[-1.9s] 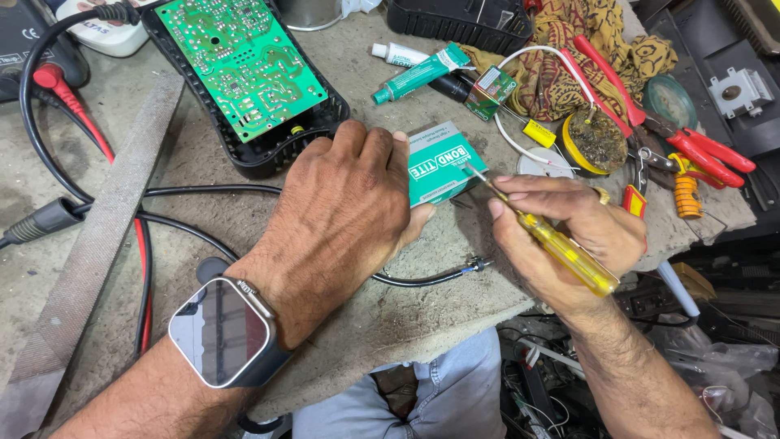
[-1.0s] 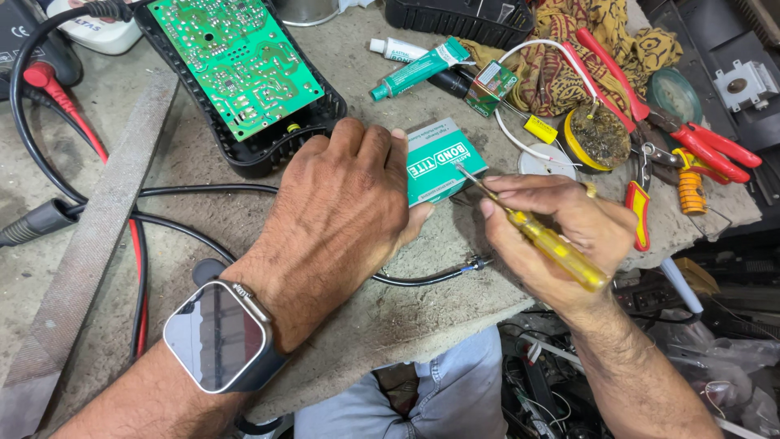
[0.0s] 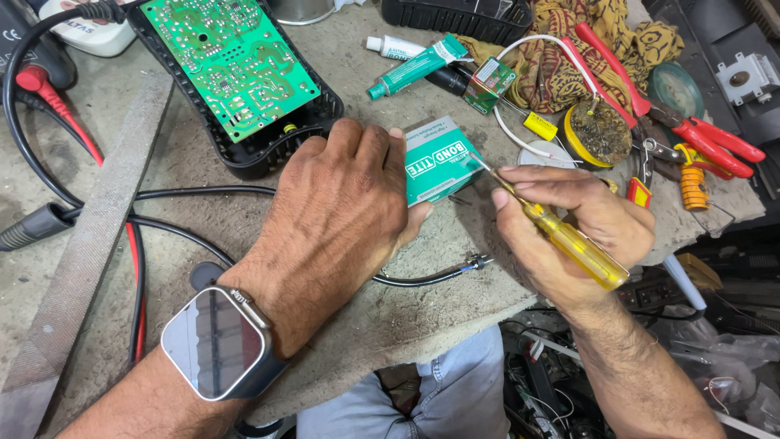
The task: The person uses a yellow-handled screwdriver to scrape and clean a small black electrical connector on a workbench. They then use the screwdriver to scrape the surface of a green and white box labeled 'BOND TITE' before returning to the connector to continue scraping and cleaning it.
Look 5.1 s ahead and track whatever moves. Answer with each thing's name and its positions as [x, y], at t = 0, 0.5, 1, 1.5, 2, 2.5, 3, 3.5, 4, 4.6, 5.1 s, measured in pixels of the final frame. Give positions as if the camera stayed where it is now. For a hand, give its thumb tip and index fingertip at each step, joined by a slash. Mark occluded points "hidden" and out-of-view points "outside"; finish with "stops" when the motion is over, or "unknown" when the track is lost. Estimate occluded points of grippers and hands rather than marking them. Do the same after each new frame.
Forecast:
yellow-handled screwdriver: [557, 230] [551, 231] [546, 230] [556, 239] [551, 236] [555, 231] [557, 236] [542, 238] [544, 236] [558, 222] [559, 212]
left hand: [426, 213]/[382, 159] [426, 214]/[382, 157] [428, 212]/[383, 158] [429, 214]/[382, 159] [427, 214]/[383, 157] [425, 210]/[382, 145] [425, 212]/[383, 148] [424, 214]/[382, 146] [425, 213]/[383, 151] [423, 208]/[382, 141] [423, 203]/[382, 134]

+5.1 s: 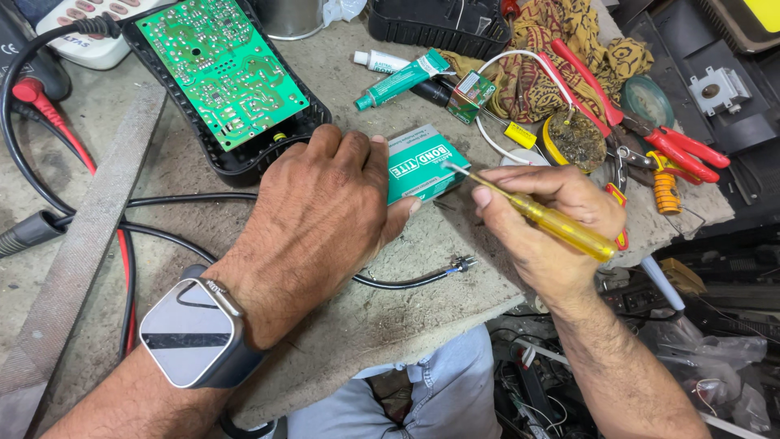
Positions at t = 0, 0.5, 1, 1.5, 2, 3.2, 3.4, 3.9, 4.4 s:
yellow-handled screwdriver: [541, 216] [542, 225] [539, 232] [538, 233] [534, 233] [537, 230] [538, 233] [532, 230] [543, 222]
left hand: [410, 209]/[370, 143] [414, 215]/[370, 152] [412, 221]/[372, 149] [411, 225]/[374, 147] [411, 227]/[375, 148] [411, 226]/[376, 146] [410, 227]/[375, 146] [409, 225]/[373, 147] [412, 217]/[371, 145]
right hand: [484, 192]/[507, 188] [484, 199]/[508, 197] [479, 204]/[502, 203] [476, 205]/[500, 203] [473, 207]/[501, 207] [476, 208]/[502, 207] [476, 206]/[506, 205] [473, 206]/[500, 206] [487, 196]/[510, 194]

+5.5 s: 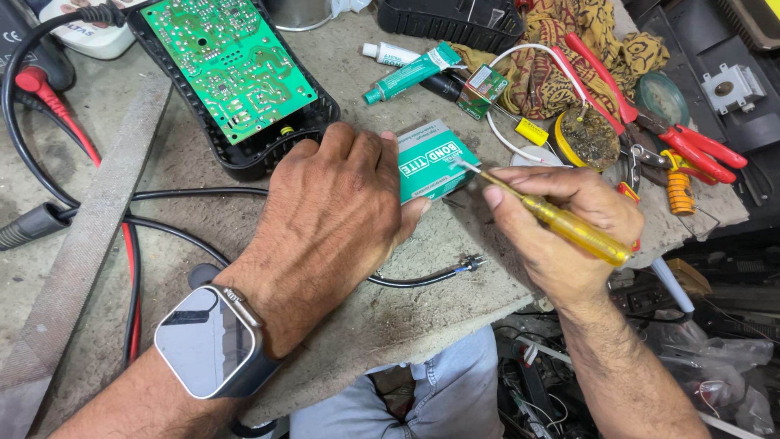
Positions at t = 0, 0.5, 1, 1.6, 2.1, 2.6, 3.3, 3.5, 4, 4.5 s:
yellow-handled screwdriver: [553, 216] [552, 216] [542, 232] [533, 251] [584, 218] [555, 224] [552, 222] [563, 216] [554, 204] [555, 182]
left hand: [424, 210]/[377, 144] [422, 212]/[377, 142] [426, 211]/[378, 148] [423, 212]/[379, 143] [426, 216]/[381, 143] [423, 221]/[381, 143] [423, 220]/[380, 147] [425, 217]/[379, 146] [425, 206]/[376, 147] [425, 197]/[371, 160]
right hand: [492, 193]/[516, 189] [491, 193]/[516, 191] [482, 206]/[506, 197] [505, 231]/[488, 220] [517, 194]/[545, 186] [493, 201]/[522, 198] [494, 199]/[520, 198] [500, 194]/[527, 197] [497, 189]/[523, 179] [501, 176]/[518, 165]

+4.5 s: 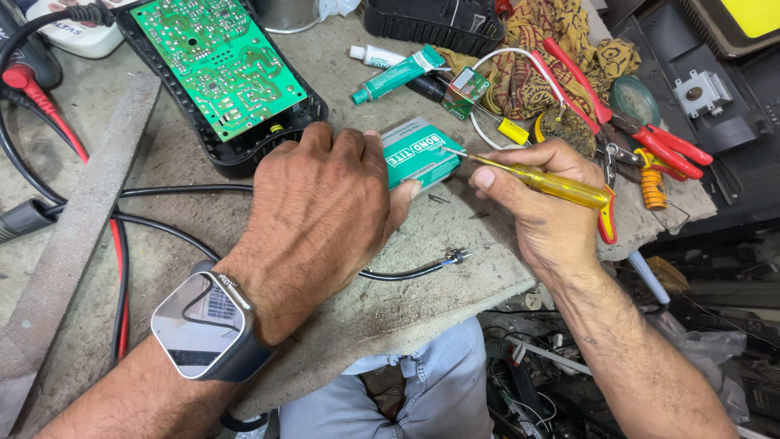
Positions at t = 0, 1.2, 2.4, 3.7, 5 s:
yellow-handled screwdriver: [536, 179] [534, 122] [598, 28] [502, 57] [500, 61]
green and white BOND TITE box: [409, 159] [399, 181] stops
black cable with small connector: [453, 255] [453, 255] [387, 157] [396, 151] [400, 155]
left hand: [413, 194]/[359, 159] [399, 250]/[376, 225] [372, 124]/[370, 109] [341, 122]/[364, 106] [348, 125]/[363, 108]
right hand: [485, 174]/[501, 163] [515, 105]/[501, 124] [594, 3]/[553, 43] [447, 79]/[456, 73] [444, 85]/[457, 79]

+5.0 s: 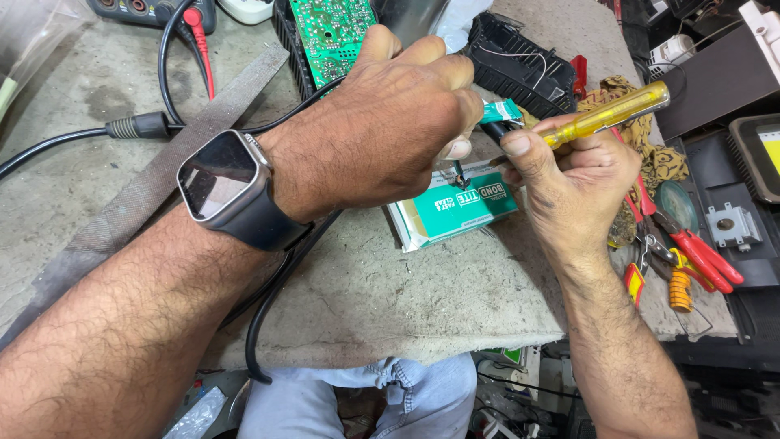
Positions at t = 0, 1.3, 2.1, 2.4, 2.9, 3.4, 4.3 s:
right hand: [516, 134]/[527, 133] [524, 134]/[536, 136] [524, 138]/[538, 139] [519, 142]/[531, 145] [514, 145]/[527, 149] [516, 145]/[529, 150] [518, 143]/[532, 146]

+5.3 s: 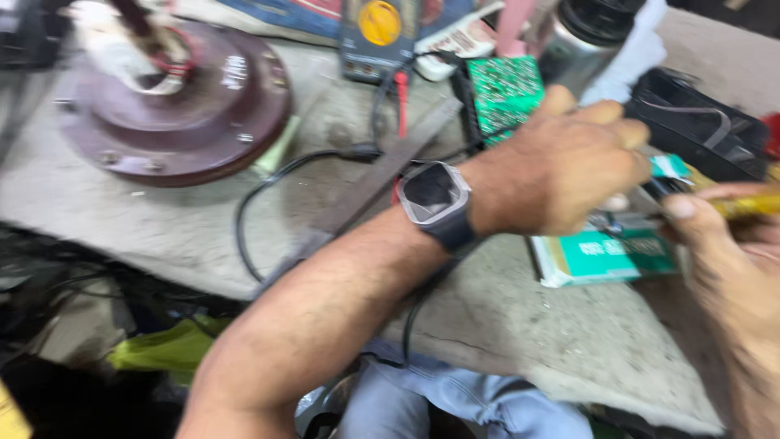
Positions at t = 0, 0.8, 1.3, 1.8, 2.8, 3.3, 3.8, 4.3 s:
yellow-handled screwdriver: [731, 207] [750, 206] [745, 216] [756, 218] [747, 213] [745, 212] [757, 216] [747, 216]
left hand: [606, 195]/[626, 184] [569, 193]/[587, 186] [571, 198]/[589, 185] [564, 194]/[586, 187] [565, 192]/[589, 184] [584, 194]/[595, 189] [591, 195]/[596, 188] [596, 195]/[597, 189]
right hand: [681, 202]/[690, 211] [676, 199]/[690, 204] [658, 208]/[675, 220] [661, 209]/[681, 219] [658, 207]/[678, 211] [654, 206]/[676, 212] [671, 206]/[692, 211] [660, 204]/[681, 214]

